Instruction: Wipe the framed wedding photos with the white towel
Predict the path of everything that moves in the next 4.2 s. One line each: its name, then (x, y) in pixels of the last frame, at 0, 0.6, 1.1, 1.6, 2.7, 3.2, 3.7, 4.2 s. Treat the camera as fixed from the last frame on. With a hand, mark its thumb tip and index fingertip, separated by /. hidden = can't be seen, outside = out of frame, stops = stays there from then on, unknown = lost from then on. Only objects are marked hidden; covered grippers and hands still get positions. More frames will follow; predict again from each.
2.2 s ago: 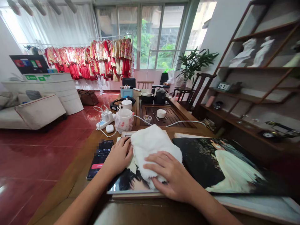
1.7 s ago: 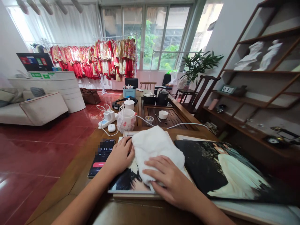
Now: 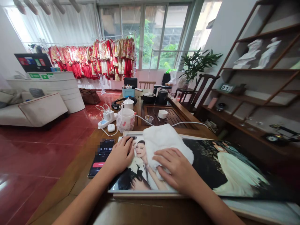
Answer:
white towel: (166, 148) (160, 151) (158, 156) (165, 150) (165, 150) (157, 155) (162, 152) (171, 149)
right hand: (158, 166)/(152, 161) (157, 172)/(150, 168) (155, 182)/(147, 177) (157, 172)/(151, 168) (157, 169)/(152, 165) (154, 180)/(148, 175) (156, 175)/(149, 169) (159, 164)/(153, 160)

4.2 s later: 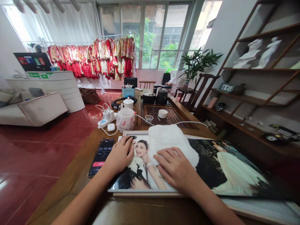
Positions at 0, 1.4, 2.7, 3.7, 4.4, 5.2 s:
white towel: (171, 149) (157, 155) (160, 149) (156, 154) (155, 155) (156, 152)
right hand: (159, 164)/(153, 159) (157, 178)/(150, 151) (161, 176)/(149, 157) (159, 180)/(147, 161) (158, 185)/(145, 163) (158, 179)/(148, 159)

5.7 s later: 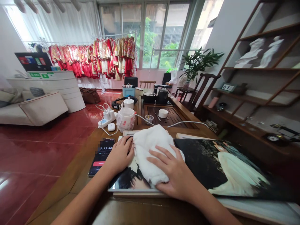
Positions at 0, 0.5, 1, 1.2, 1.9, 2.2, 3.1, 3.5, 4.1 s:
white towel: (157, 153) (165, 147) (163, 148) (165, 148) (166, 147) (155, 155) (162, 149) (156, 156) (161, 151)
right hand: (158, 181)/(147, 161) (159, 170)/(153, 153) (158, 171)/(153, 154) (159, 170)/(153, 153) (160, 169)/(153, 153) (158, 182)/(147, 162) (159, 172)/(152, 154) (156, 183)/(146, 162) (157, 176)/(150, 157)

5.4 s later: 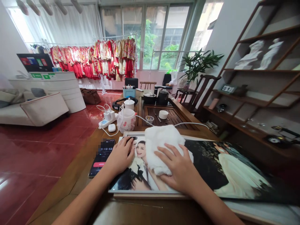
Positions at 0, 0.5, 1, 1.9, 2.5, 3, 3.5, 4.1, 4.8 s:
white towel: (166, 149) (165, 150) (158, 154) (165, 149) (162, 150) (158, 155) (163, 152) (161, 153) (160, 155)
right hand: (160, 172)/(154, 154) (161, 172)/(154, 155) (159, 181)/(150, 161) (161, 171)/(154, 154) (160, 173)/(152, 155) (158, 182)/(148, 161) (159, 177)/(151, 157) (158, 179)/(150, 159) (158, 182)/(149, 161)

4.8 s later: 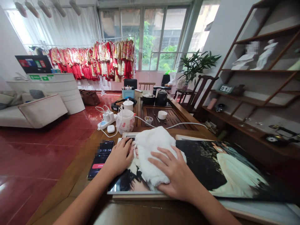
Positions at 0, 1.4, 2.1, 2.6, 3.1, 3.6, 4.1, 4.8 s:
white towel: (158, 155) (154, 157) (155, 157) (158, 154) (164, 149) (162, 150) (156, 156) (154, 158)
right hand: (157, 182)/(148, 162) (158, 185)/(147, 164) (160, 185)/(147, 164) (158, 181)/(148, 162) (160, 171)/(152, 155) (160, 174)/(152, 156) (157, 184)/(147, 163) (158, 188)/(146, 166)

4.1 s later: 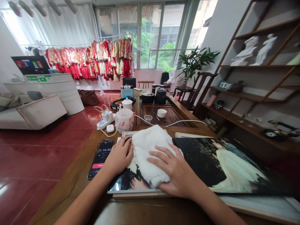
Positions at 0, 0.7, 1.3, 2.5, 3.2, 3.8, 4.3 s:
white towel: (155, 154) (153, 157) (154, 156) (159, 151) (162, 149) (160, 150) (167, 146)
right hand: (157, 182)/(147, 162) (158, 186)/(145, 165) (158, 184)/(146, 164) (159, 177)/(149, 159) (159, 173)/(151, 155) (158, 176)/(149, 158) (161, 166)/(156, 151)

